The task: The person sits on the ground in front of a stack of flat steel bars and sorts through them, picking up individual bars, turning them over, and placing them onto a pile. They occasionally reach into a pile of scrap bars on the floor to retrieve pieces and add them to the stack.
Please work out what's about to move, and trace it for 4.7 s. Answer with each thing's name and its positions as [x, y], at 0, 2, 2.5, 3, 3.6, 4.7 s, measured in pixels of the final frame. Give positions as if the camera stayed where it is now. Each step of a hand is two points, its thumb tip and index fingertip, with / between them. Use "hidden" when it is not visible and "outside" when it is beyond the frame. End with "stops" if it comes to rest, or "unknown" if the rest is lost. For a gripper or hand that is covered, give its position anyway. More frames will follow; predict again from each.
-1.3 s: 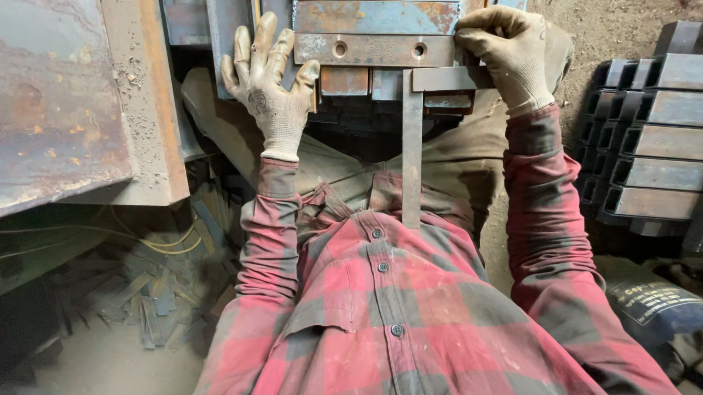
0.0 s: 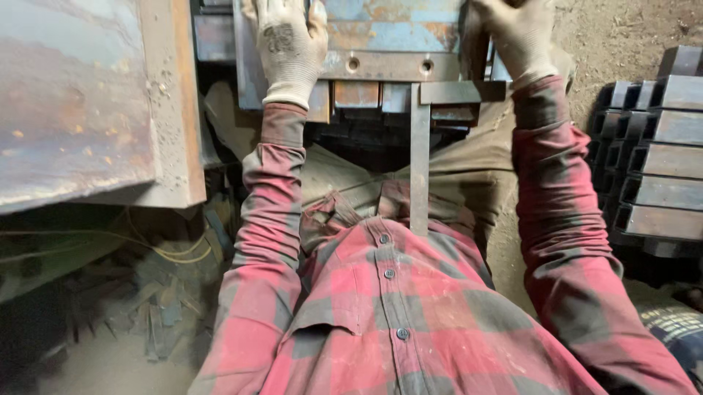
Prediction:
steel try square: [421, 132] [421, 132] [421, 132] [420, 127] [526, 82] [448, 73]

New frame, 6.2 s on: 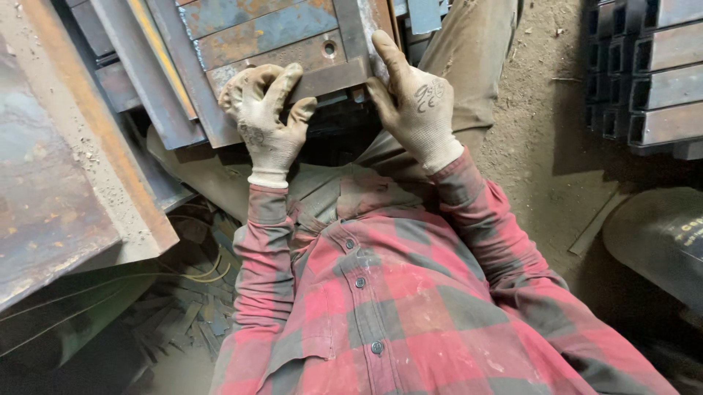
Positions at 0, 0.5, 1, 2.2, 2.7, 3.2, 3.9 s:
steel try square: [351, 59] [360, 53] [372, 39] [376, 36] [378, 35] [364, 32] [336, 51]
blue-grey flat steel bar: [424, 15] [424, 15] [424, 15] [383, 10] [388, 5] [379, 13] [379, 13]
left hand: [318, 98]/[297, 71] [315, 99]/[300, 65] [312, 94]/[303, 62] [315, 99]/[299, 63] [315, 98]/[296, 62] [308, 95]/[291, 67] [283, 107]/[267, 82]
right hand: [369, 82]/[377, 31] [371, 81]/[361, 35] [367, 78]/[354, 37] [406, 20]/[413, 44] [410, 13]/[416, 38] [467, 9]/outside [458, 63]/[452, 52]

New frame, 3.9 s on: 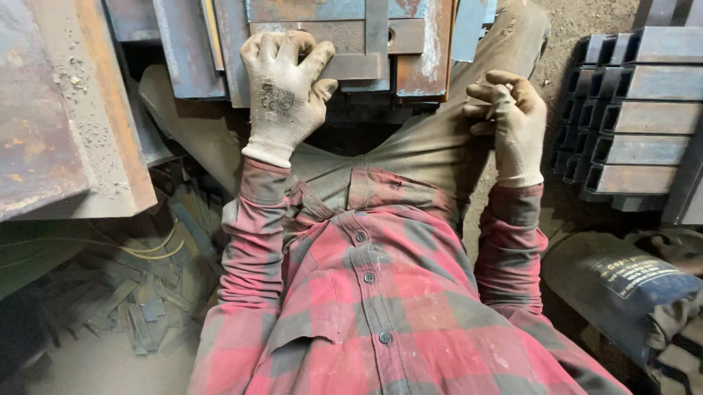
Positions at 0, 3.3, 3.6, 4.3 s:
steel try square: [376, 46] hidden hidden [292, 29]
white chalk stick: [497, 103] hidden [394, 62] [388, 70]

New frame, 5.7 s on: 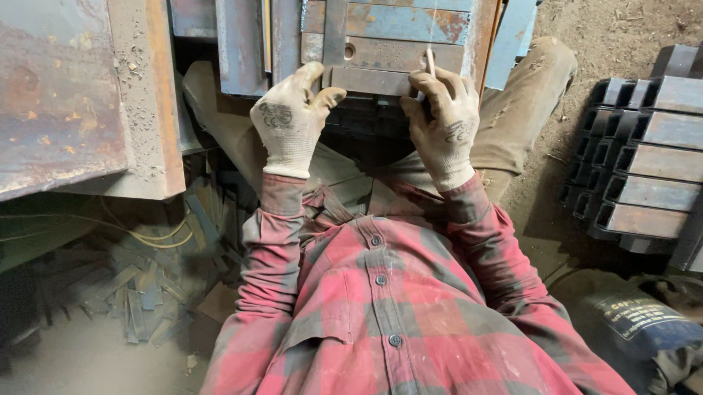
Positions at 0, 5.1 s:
white chalk stick: [431, 61] [434, 149]
left hand: [343, 87]/[318, 71] outside
right hand: [407, 102]/[416, 76] [449, 154]/[437, 144]

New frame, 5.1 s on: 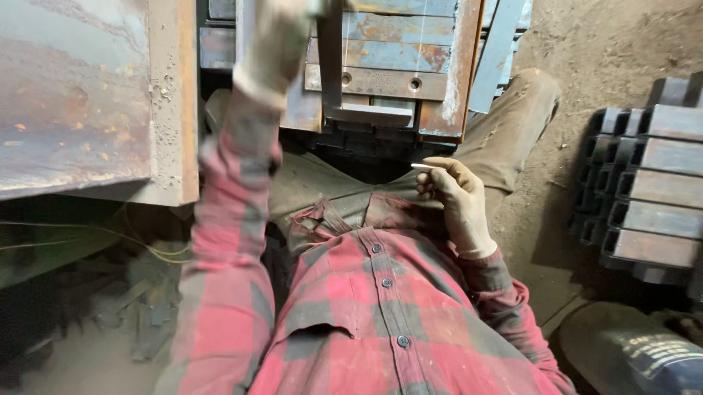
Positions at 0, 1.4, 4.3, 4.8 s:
steel try square: [332, 75] [348, 170] stops
bunch of flat steel bars: [393, 31] [377, 38] [389, 2] outside
white chalk stick: [422, 167] [437, 86] hidden hidden
left hand: outside/[336, 8] [328, 63]/[304, 38] unknown
right hand: [435, 171]/[425, 162] [449, 69]/[438, 62] outside [436, 41]/outside

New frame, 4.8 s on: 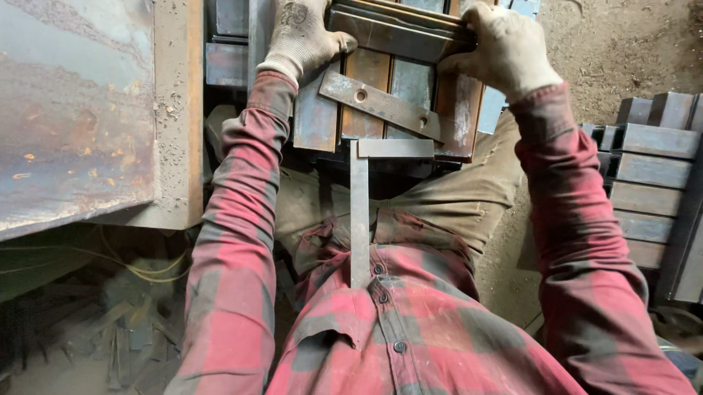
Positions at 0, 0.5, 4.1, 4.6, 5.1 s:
right hand: [446, 68]/[468, 25] [455, 58]/[467, 40] outside/[420, 5] outside/[420, 6] outside/[424, 6]

